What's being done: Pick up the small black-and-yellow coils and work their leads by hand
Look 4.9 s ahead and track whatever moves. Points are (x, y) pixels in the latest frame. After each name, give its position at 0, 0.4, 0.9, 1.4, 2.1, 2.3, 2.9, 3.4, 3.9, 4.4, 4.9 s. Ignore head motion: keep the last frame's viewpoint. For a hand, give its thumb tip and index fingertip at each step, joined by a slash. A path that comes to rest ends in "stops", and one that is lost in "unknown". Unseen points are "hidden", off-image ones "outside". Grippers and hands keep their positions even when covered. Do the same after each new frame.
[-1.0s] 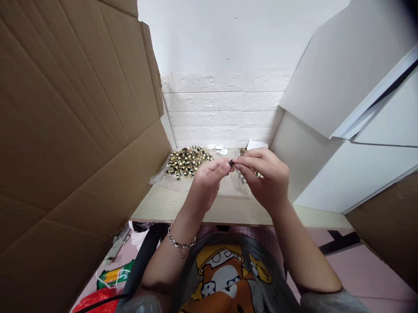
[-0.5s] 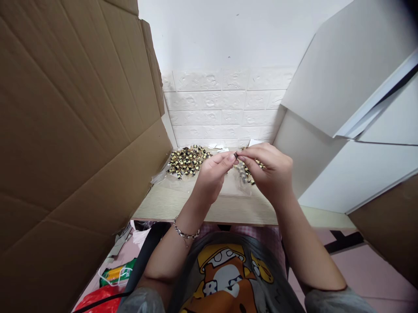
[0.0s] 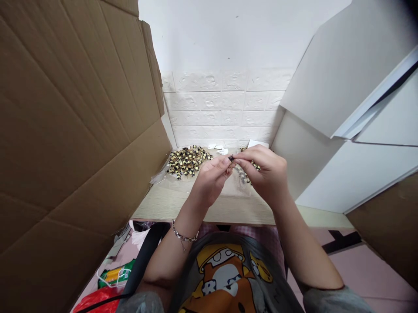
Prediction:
small black-and-yellow coil: (231, 159) (224, 161) (224, 164) (224, 165) (224, 166) (225, 167) (229, 174) (229, 178) (219, 148) (225, 154) (228, 159)
left hand: (229, 159)/(234, 160) (220, 159)/(226, 161) (220, 160)/(229, 167) (220, 162)/(228, 167) (220, 162)/(229, 166) (221, 162)/(229, 168) (226, 170)/(232, 176) (230, 182)/(231, 184) (219, 153)/(220, 148) (228, 157)/(225, 150) (231, 162)/(230, 156)
right hand: (239, 160)/(233, 161) (234, 159)/(230, 156) (234, 168)/(231, 163) (233, 173)/(231, 163) (238, 163)/(232, 160) (237, 162)/(232, 160) (234, 167)/(232, 171) (229, 174)/(233, 181) (222, 150)/(222, 153) (234, 154)/(231, 157) (240, 158)/(235, 161)

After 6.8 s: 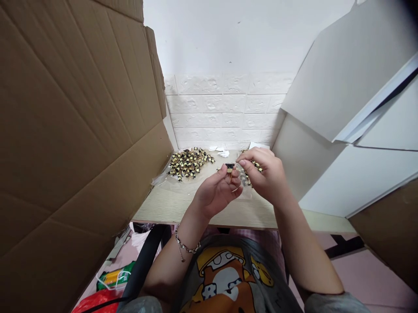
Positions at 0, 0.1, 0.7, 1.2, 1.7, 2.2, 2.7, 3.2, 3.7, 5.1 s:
small black-and-yellow coil: (229, 169) (229, 169) (228, 168) (224, 167) (226, 167) (231, 169) (232, 170) (234, 172) (235, 175) (229, 168)
left hand: (226, 165)/(233, 170) (225, 165)/(233, 171) (224, 165)/(234, 171) (220, 165)/(229, 167) (221, 164)/(230, 168) (225, 168)/(231, 165) (229, 170)/(235, 165) (234, 172)/(238, 169) (233, 176)/(237, 171) (229, 172)/(229, 164)
right hand: (242, 160)/(238, 166) (241, 160)/(237, 165) (239, 154)/(235, 159) (237, 161)/(233, 165) (240, 166)/(235, 169) (238, 169)/(232, 167) (240, 172)/(235, 170) (242, 174)/(237, 173) (244, 178)/(239, 177) (241, 162)/(238, 168)

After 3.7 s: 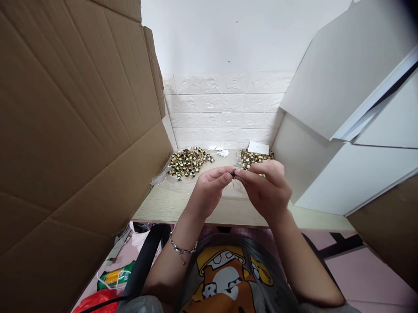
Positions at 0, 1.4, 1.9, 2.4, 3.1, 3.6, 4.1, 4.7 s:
small black-and-yellow coil: (233, 174) (227, 167) (226, 167) (227, 167) (231, 167) (233, 172) (231, 174) (225, 162)
left hand: (231, 174)/(235, 170) (228, 170)/(227, 163) (227, 170)/(226, 164) (228, 169)/(228, 162) (233, 172)/(233, 165) (233, 175)/(235, 168) (228, 171)/(238, 174) (221, 160)/(230, 164)
right hand: (242, 176)/(237, 175) (239, 160)/(236, 167) (237, 164)/(236, 168) (235, 164)/(234, 170) (244, 170)/(241, 172) (242, 173)/(239, 175) (241, 175)/(237, 177) (236, 166)/(235, 167)

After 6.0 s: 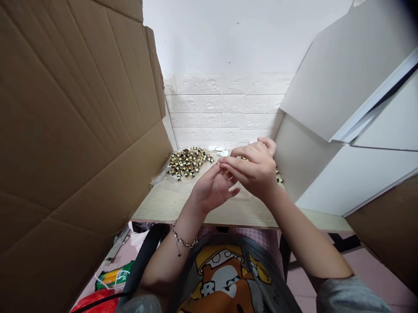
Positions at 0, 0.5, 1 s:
small black-and-yellow coil: (226, 172) (229, 156) (231, 155)
left hand: (221, 160)/(232, 162) (219, 147)/(225, 147) (234, 160)/(235, 148)
right hand: (225, 163)/(222, 163) (232, 150)/(230, 152) (233, 149)/(233, 153)

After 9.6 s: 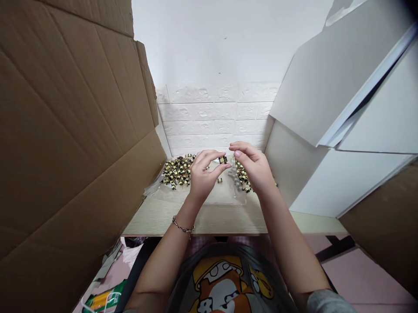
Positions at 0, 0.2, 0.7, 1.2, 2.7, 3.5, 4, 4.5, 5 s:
small black-and-yellow coil: (223, 160) (223, 161) (223, 164) (221, 169) (221, 168) (221, 170) (222, 170) stops
left hand: (230, 164)/(226, 154) (229, 167)/(227, 156) (228, 172)/(227, 160) (225, 177)/(226, 164) (224, 173)/(226, 165) (225, 175)/(225, 166) (227, 175)/(227, 167) (231, 175)/(231, 164) (231, 175)/(228, 165)
right hand: (236, 152)/(230, 149) (234, 154)/(230, 153) (231, 165)/(229, 168) (228, 169)/(227, 175) (233, 168)/(231, 171) (234, 168)/(232, 171) (235, 168)/(233, 172) (237, 165)/(231, 168) (244, 165)/(239, 163)

